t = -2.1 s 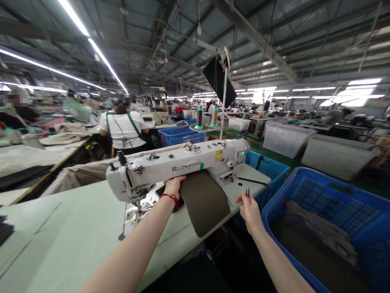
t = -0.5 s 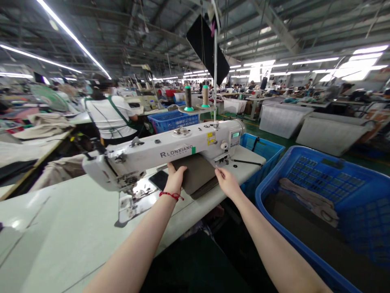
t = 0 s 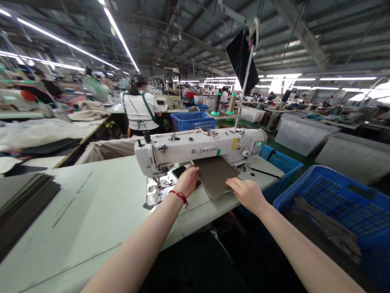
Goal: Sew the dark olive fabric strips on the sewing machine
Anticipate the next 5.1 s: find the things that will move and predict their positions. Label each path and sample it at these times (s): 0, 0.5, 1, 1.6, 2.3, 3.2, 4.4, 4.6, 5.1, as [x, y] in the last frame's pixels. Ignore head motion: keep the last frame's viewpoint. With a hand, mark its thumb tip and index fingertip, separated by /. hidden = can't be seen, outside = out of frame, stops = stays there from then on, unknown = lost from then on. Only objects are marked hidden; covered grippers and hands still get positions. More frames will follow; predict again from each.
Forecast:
small thread snips: [230, 191] [193, 198] [158, 204] [160, 205] stops
dark olive fabric strip: [216, 176] [142, 260] [129, 258] [139, 233] [138, 230] [137, 219] [136, 189] [135, 186] [133, 175]
left hand: [197, 163]/[200, 162] [137, 231]/[136, 214] [129, 239]/[136, 215] [139, 218]/[145, 199] stops
right hand: [235, 189]/[226, 184] outside [164, 205]/[153, 195] [165, 205]/[156, 195] stops

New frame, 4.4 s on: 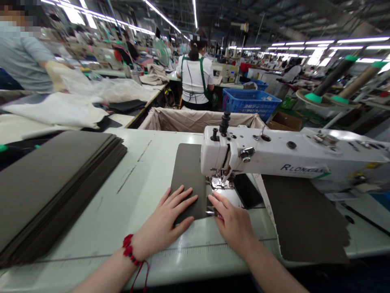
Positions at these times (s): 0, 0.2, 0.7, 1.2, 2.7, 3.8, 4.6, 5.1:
small thread snips: [213, 214] [214, 214] [214, 213] [213, 212] [251, 279] [237, 275] outside [327, 286]
dark olive fabric strip: [190, 179] [189, 175] [190, 161] [190, 160] [154, 231] [153, 244] [117, 235] [41, 184]
right hand: [220, 213]/[210, 196] [220, 214]/[210, 196] [221, 214]/[210, 196] [221, 213]/[211, 196] [246, 286]/outside [239, 286]/[238, 292] outside/[320, 279] [345, 292]/[332, 263]

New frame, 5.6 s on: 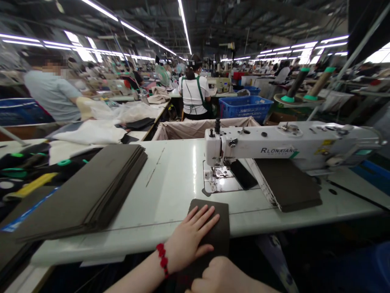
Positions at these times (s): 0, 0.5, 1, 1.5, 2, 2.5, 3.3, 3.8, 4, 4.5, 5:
small thread snips: [249, 209] [220, 203] stops
dark olive fabric strip: [206, 244] [197, 226] [202, 214] [203, 212] [202, 209] [200, 199] [199, 176] [197, 167] [197, 163] [196, 158] [196, 158]
left hand: [212, 245]/[220, 215] [203, 199]/[208, 184] [205, 195]/[210, 180] [204, 194]/[209, 180] [203, 193]/[207, 180] [204, 195]/[208, 181] [203, 195]/[208, 183] [203, 193]/[207, 181] [202, 192]/[206, 179] [203, 190]/[204, 176] unknown
right hand: outside [221, 202]/[214, 192] [222, 201]/[214, 189] [223, 200]/[215, 189] [223, 202]/[215, 189] [223, 202]/[215, 190] [223, 200]/[216, 190] [225, 201]/[216, 189] stops

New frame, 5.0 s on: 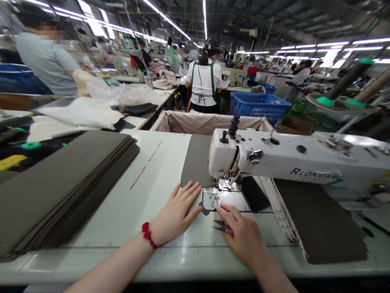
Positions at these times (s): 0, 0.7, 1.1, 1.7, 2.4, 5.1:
small thread snips: [223, 227] [222, 225] [222, 224] [223, 224] outside hidden
dark olive fabric strip: [197, 163] [196, 162] [196, 161] [178, 207] [169, 234] [64, 181]
right hand: [228, 228]/[218, 209] [227, 227]/[218, 209] [225, 227]/[218, 209] [226, 228]/[219, 210] outside outside

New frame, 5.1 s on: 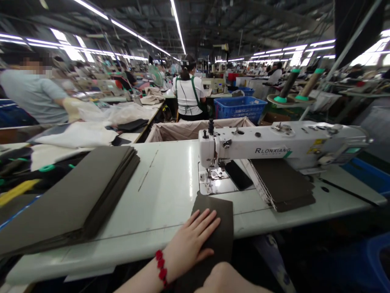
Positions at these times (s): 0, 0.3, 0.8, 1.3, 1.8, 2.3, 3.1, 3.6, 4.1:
dark olive fabric strip: [207, 240] [188, 231] [198, 219] [197, 218] [197, 216] [195, 208] [196, 185] [192, 173] [191, 162]
left hand: [213, 246]/[220, 219] [190, 217]/[194, 196] [199, 205]/[204, 188] stops
right hand: outside [212, 203]/[204, 190] [217, 194]/[211, 181] stops

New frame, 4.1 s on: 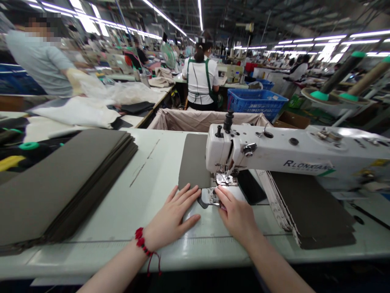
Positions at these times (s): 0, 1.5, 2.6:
dark olive fabric strip: [195, 162] [196, 158] [165, 170]
left hand: [199, 216]/[203, 193] [198, 215]/[201, 190] [169, 177]/[175, 169]

